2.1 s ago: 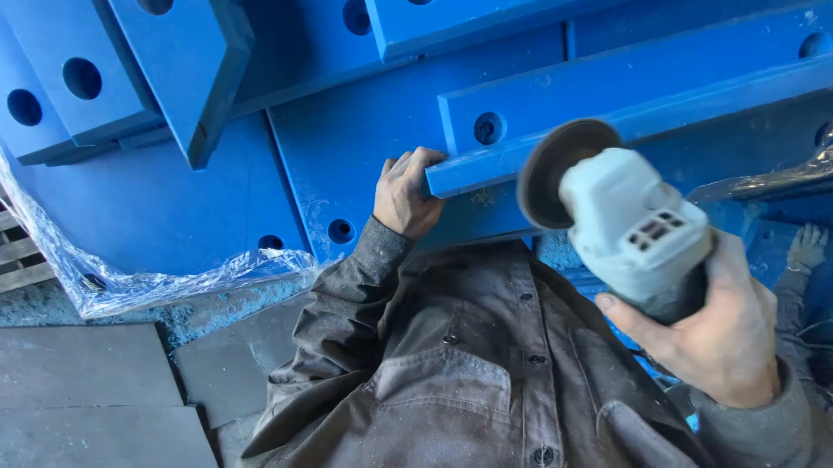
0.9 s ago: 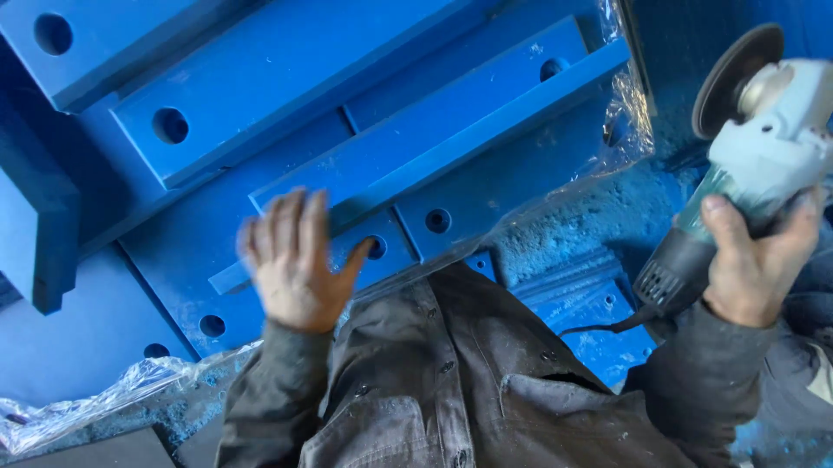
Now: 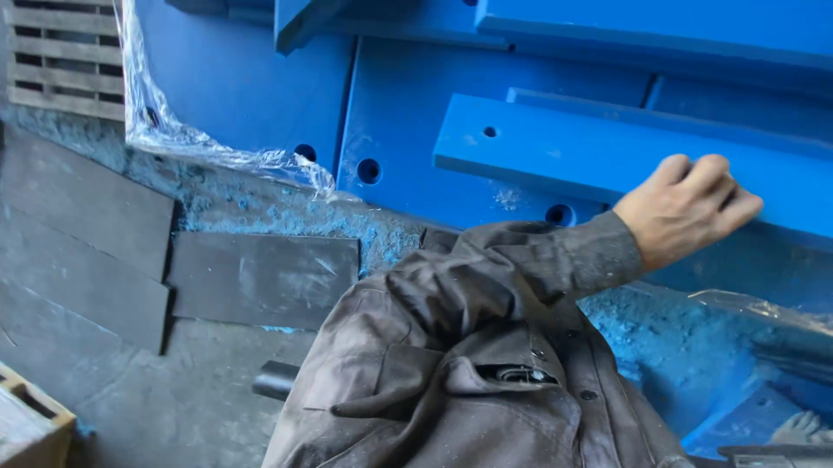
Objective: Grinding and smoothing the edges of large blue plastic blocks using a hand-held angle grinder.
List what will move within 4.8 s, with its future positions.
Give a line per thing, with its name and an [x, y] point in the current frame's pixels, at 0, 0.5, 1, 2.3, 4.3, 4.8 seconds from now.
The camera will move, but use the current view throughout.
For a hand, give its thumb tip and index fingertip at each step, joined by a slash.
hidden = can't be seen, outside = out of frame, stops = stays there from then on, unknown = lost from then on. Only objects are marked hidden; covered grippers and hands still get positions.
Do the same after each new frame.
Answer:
long blue plastic block with holes: [651, 162] [744, 172] [736, 129] [759, 144] outside outside
left hand: [722, 200]/[734, 198] outside [784, 155]/outside [604, 166]/[696, 88] outside [176, 35]/[166, 36]

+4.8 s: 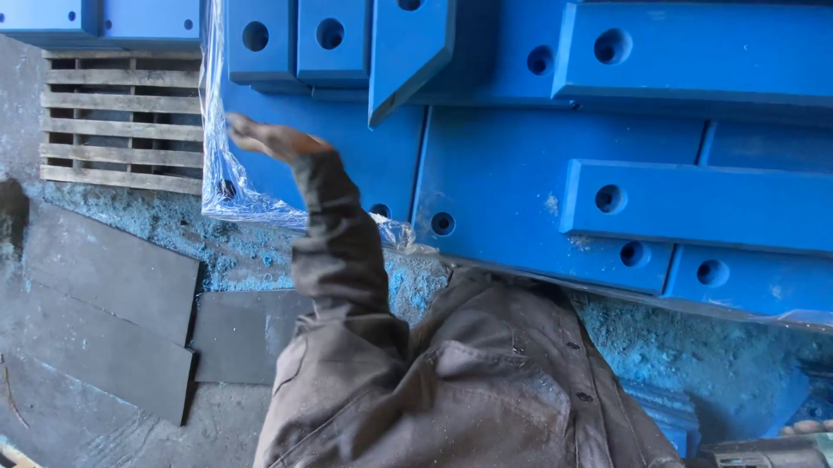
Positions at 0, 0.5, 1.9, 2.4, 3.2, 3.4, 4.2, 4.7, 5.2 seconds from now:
long blue plastic block with holes: [729, 208] [729, 208] [758, 219] [727, 206] [668, 227] [652, 236] [628, 246] [631, 247] [633, 232]
left hand: [254, 120]/[238, 120] [305, 116]/[314, 115] [593, 250]/[589, 181] [575, 236]/[552, 203] [506, 247]/[532, 207] [496, 242]/[499, 203] [492, 232]/[487, 206] stops

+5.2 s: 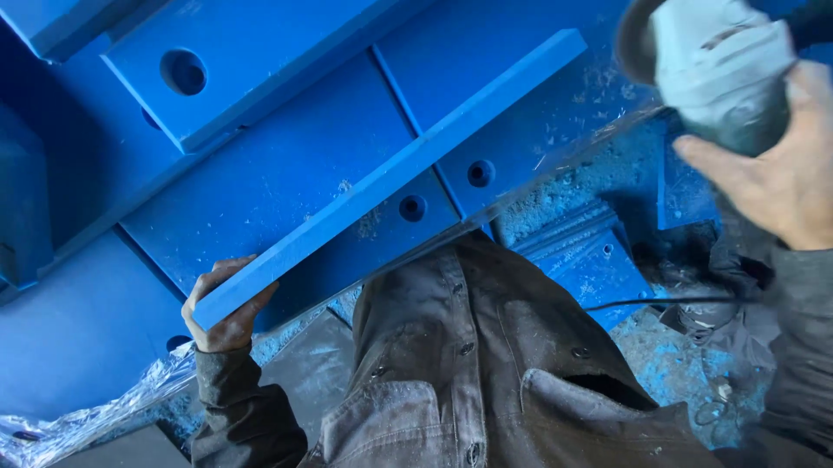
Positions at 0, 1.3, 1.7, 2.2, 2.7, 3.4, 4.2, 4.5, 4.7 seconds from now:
angle grinder: [722, 85] [449, 231] [336, 288] [551, 174] [440, 231] [379, 294] [606, 177] [666, 114] [531, 205]
long blue plastic block with holes: [397, 175] [398, 164] [398, 180] [385, 198] [352, 225] [352, 215] [402, 207] [366, 214] [342, 245]
left hand: [270, 288]/[247, 268] [299, 260]/[273, 237] [321, 259]/[291, 230] [288, 288]/[267, 259] [256, 311]/[234, 285] [293, 290]/[271, 259] [294, 293]/[279, 268] [260, 308]/[243, 286] [269, 318]/[256, 301]
right hand: [678, 148]/[730, 85] [468, 293]/[468, 197] [374, 340]/[344, 252] [549, 236]/[575, 175] [462, 294]/[460, 208] [407, 348]/[384, 264] [589, 233]/[635, 174] [641, 180]/[646, 133] [541, 288]/[540, 222]

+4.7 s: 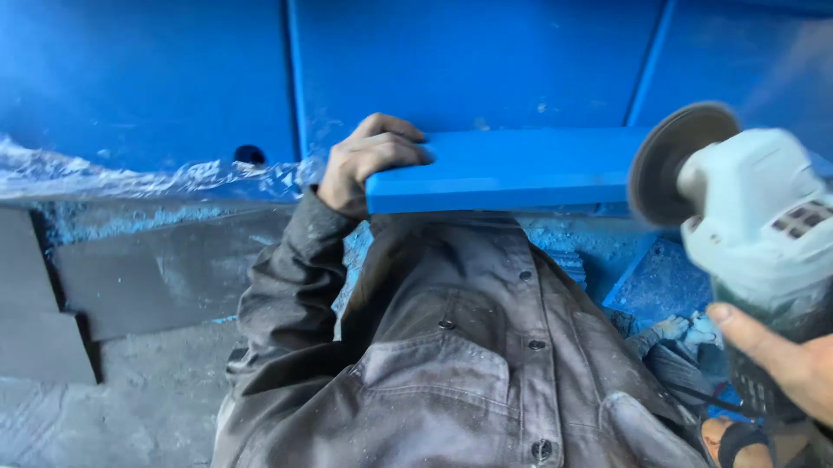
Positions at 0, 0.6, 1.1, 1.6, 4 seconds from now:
angle grinder: [761, 241] [570, 245] [801, 245] outside hidden
long blue plastic block with holes: [586, 166] [616, 155] [610, 163] [657, 140] [417, 163]
left hand: [421, 191]/[420, 164] [472, 200]/[475, 163] [442, 183]/[436, 160] [567, 190]/[633, 119] [240, 159]/[255, 136]
right hand: [715, 316]/[744, 259] [575, 318]/[609, 212] [755, 298]/[786, 242] outside unknown

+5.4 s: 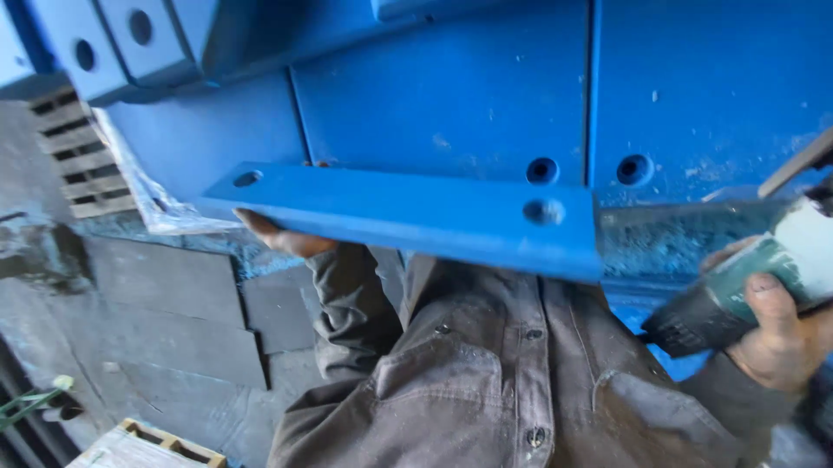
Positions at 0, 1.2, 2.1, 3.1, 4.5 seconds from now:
angle grinder: [755, 273] [659, 199] [710, 288] [534, 351] [525, 297]
long blue plastic block with holes: [397, 214] [303, 216] [384, 160] [440, 228] [429, 218]
left hand: [243, 231]/[241, 192] [159, 239]/[159, 218] [253, 151]/[205, 144] [471, 261]/[512, 215] [428, 252]/[464, 198]
right hand: [753, 288]/[774, 255] [636, 218]/[634, 197] [664, 304]/[697, 284] [504, 375]/[534, 345] [505, 336]/[514, 296]

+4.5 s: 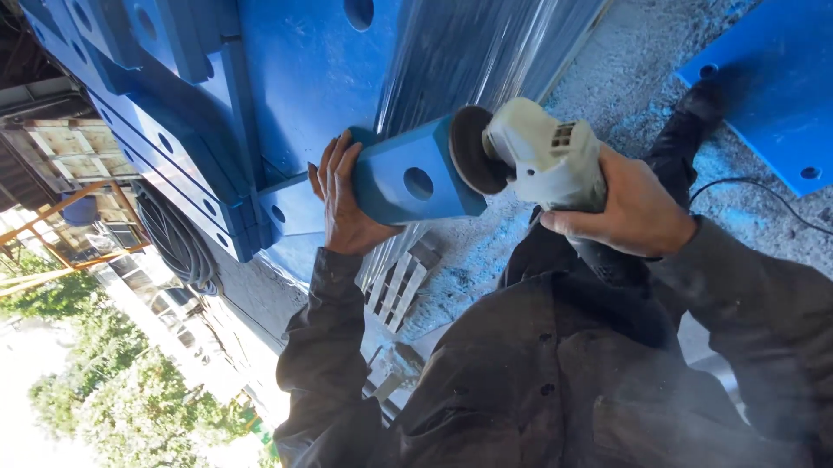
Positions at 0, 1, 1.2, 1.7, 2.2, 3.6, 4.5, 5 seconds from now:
angle grinder: [553, 169] [559, 206] [552, 178] [576, 238] [558, 185] [646, 253] outside outside
long blue plastic block with holes: [358, 192] [358, 196] [362, 198] [363, 194] [365, 197] [359, 196] [344, 208] [298, 191]
left hand: [417, 216]/[356, 151] [416, 219]/[360, 155] [418, 219]/[360, 157] [420, 218]/[361, 156] [420, 217]/[360, 156] [416, 215]/[360, 152] [473, 136]/[455, 102] [396, 120]/[362, 76]
right hand: [554, 238]/[553, 178] [562, 255]/[558, 183] [557, 242]/[556, 185] [584, 290]/[584, 219] [566, 250]/[567, 188] [668, 268]/[619, 255] outside outside

